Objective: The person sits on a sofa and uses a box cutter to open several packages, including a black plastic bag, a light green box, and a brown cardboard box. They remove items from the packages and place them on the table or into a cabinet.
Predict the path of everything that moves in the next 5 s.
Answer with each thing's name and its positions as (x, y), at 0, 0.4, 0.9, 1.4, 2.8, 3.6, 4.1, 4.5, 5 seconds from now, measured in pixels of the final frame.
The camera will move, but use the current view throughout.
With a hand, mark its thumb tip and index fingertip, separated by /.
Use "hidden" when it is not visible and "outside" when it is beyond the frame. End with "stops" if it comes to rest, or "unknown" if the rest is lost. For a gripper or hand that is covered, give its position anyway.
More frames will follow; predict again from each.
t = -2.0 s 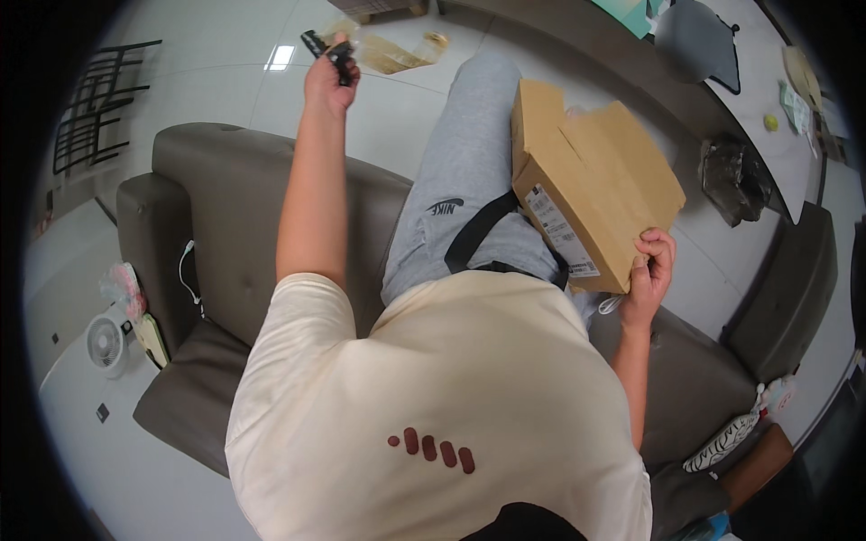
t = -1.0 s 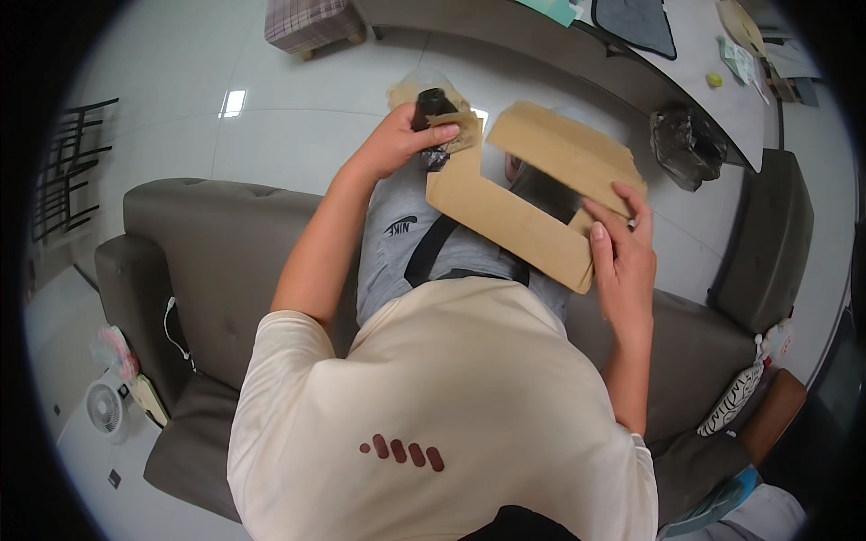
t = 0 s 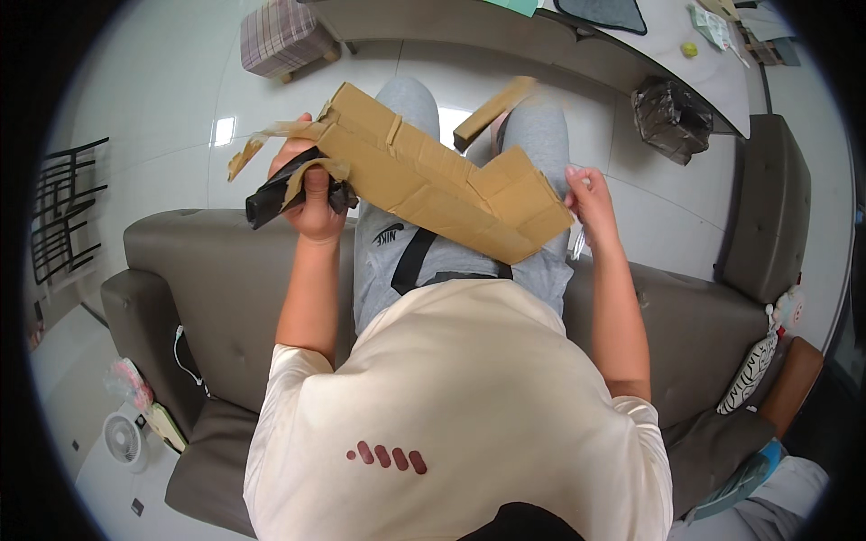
brown cardboard box: (440, 187) (436, 169) (447, 100) (486, 115) (495, 156) (501, 152) (531, 171) (508, 158) (506, 181)
roll of black plastic bags: (287, 189) (281, 182) (252, 149) (441, 194) (389, 146) (260, 172) (466, 144) (481, 195) (476, 195)
coiled white cable: (578, 243) (582, 253) (585, 232) (546, 232) (572, 247) (607, 250) (605, 249) hidden hidden
strip of brown packing tape: (271, 138) (265, 132) (249, 111) (509, 130) (400, 90) (314, 138) (413, 83) (467, 120) (462, 115)
left hand: (314, 171)/(313, 154) (304, 156)/(305, 137) (250, 127)/(260, 99) (459, 204)/(456, 186) (431, 154)/(399, 132) (268, 152)/(268, 155) (479, 147)/(485, 120) (470, 202)/(480, 190) (462, 206)/(476, 190)
right hand: (569, 169)/(569, 181) (525, 219)/(521, 172) (571, 169)/(591, 122) (532, 173)/(549, 127) (573, 184)/(581, 148) (592, 194)/(602, 157) (590, 195)/(598, 155) (602, 192)/(612, 157) (498, 140)/(482, 113)

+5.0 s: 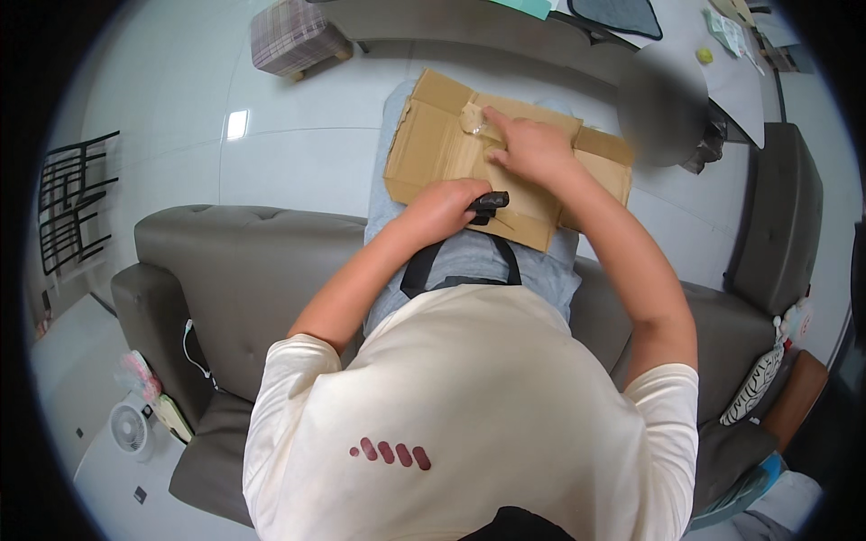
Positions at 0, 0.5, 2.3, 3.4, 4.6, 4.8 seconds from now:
brown cardboard box: (517, 189) (507, 177) (555, 167) (547, 182) (543, 172) (547, 161)
roll of black plastic bags: (487, 203) (368, 204) (522, 167) (485, 144) stops
coiled white cable: hidden hidden (573, 257) (636, 311) (590, 276) (589, 268)
left hand: (473, 213)/(487, 197) (387, 215)/(380, 188) (538, 187)/(523, 134) (515, 175)/(507, 158) (520, 180)/(511, 156) (518, 168)/(508, 143)
right hand: (511, 147)/(496, 119) (507, 129)/(503, 106) (530, 183)/(534, 215) (623, 244)/(627, 241) (582, 216)/(610, 197) (571, 205)/(578, 195)

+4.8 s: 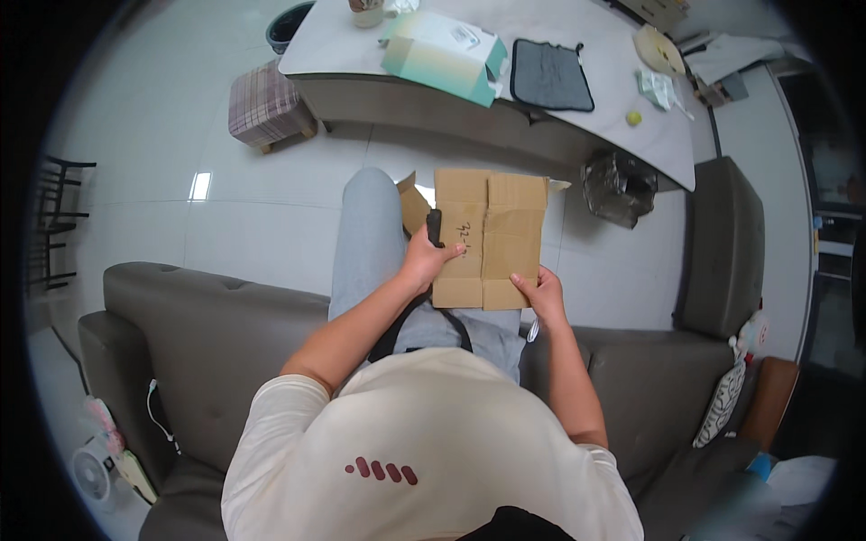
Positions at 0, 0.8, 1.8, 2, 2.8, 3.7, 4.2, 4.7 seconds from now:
brown cardboard box: (489, 238) (434, 42) (425, 54) (415, 47) (416, 53) (418, 45) (418, 45) (436, 73)
roll of black plastic bags: (434, 227) (426, 87) (438, 100) stops
coiled white cable: (533, 329) hidden (474, 63) (474, 65) hidden (541, 213) (650, 63) hidden
flat brown cardboard piece: (411, 203) (411, 203) (411, 203) (411, 203) (405, 217) (492, 158) outside (451, 64)
left hand: (463, 247)/(454, 224) (441, 75)/(432, 72) (417, 105)/(441, 78) (418, 104)/(441, 76) (417, 101)/(440, 77) (417, 102)/(438, 74) (421, 103)/(441, 77) (425, 103)/(436, 87)
right hand: (512, 275)/(519, 265) (449, 61)/(451, 44) (521, 36)/(499, 33) (522, 38)/(501, 34) (442, 231)/(450, 245) (535, 175)/(534, 173) (655, 8)/(668, 2) (523, 46)/(511, 46)

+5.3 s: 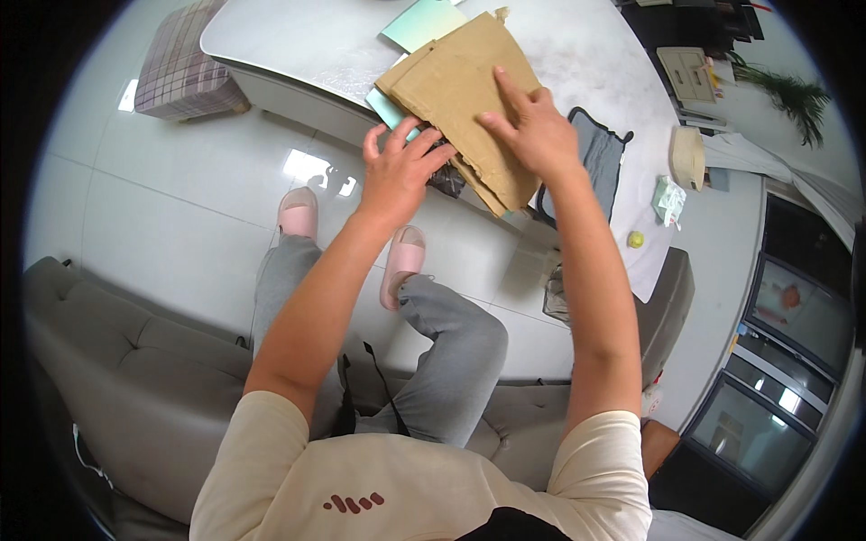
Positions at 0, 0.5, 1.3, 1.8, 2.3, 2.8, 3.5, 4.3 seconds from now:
roll of black plastic bags: (445, 179) (402, 142) (449, 167) (413, 186) (378, 363) (378, 404) (398, 428) (408, 455)
coiled white cable: hidden (555, 157) (556, 221) (553, 280) (414, 414) (444, 459) (447, 461) hidden
flat brown cardboard piece: (467, 108) (470, 104) (500, 101) stops
left hand: (416, 167)/(449, 148) (413, 143)/(421, 116) (423, 174)/(469, 138) (431, 190)/(451, 164) (381, 369)/(409, 323) (404, 400)/(397, 373) (409, 429)/(406, 399) (400, 466)/(403, 449)
right hand: (484, 115)/(501, 72) (463, 119)/(475, 79) (519, 119)/(536, 90) (654, 256)/(638, 231) (415, 360)/(409, 329) (450, 429)/(448, 406) (457, 431)/(457, 422) (429, 459)/(429, 440)

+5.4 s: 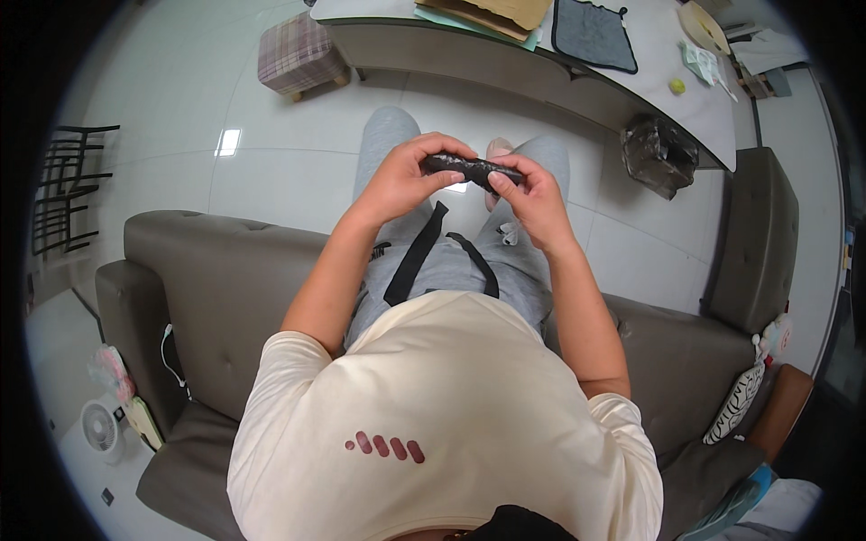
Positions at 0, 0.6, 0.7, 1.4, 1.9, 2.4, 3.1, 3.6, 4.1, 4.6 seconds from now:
roll of black plastic bags: (472, 169) (479, 165) (478, 164) (442, 163) (398, 149) (381, 162) (406, 214) (412, 221) (400, 218) (409, 225)
coiled white cable: (509, 234) (504, 227) (505, 226) hidden hidden hidden (415, 160) (422, 159) (394, 160) (404, 165)
left hand: (462, 177)/(470, 152) (474, 174)/(476, 151) (472, 171)/(473, 149) (392, 98)/(414, 124) (400, 115)/(410, 130) (300, 111)/(332, 110) (412, 148)/(422, 154) (440, 153)/(438, 162) (410, 140)/(410, 160) (418, 150)/(419, 166)
right hand: (491, 178)/(488, 161) (490, 180)/(492, 161) (489, 179)/(493, 161) (446, 175)/(452, 189) (415, 176)/(415, 164) (418, 159)/(421, 173) (450, 124)/(438, 137) (424, 184)/(422, 178) (482, 174)/(474, 175) (526, 180)/(520, 181)

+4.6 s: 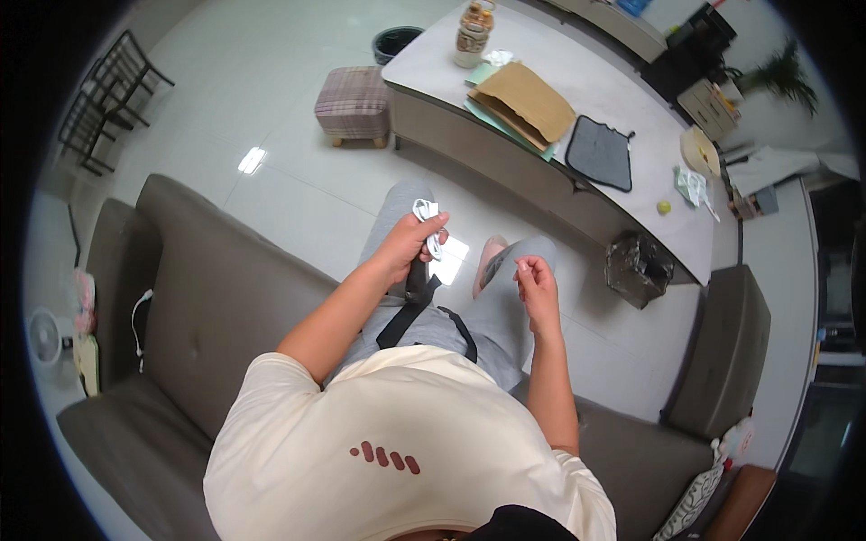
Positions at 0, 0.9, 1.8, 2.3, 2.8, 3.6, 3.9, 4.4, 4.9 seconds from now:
roll of black plastic bags: (418, 275) (459, 145) outside outside (178, 23) outside outside outside outside
coiled white cable: (429, 225) (471, 122) outside outside (175, 37) outside outside outside outside
left hand: (444, 216)/(440, 228) (488, 117)/(479, 126) outside outside (165, 39)/(170, 46) outside outside outside outside
right hand: (520, 263)/(515, 264) (480, 241)/(493, 233) (425, 96)/(435, 106) outside (163, 46)/(162, 53) outside outside outside outside

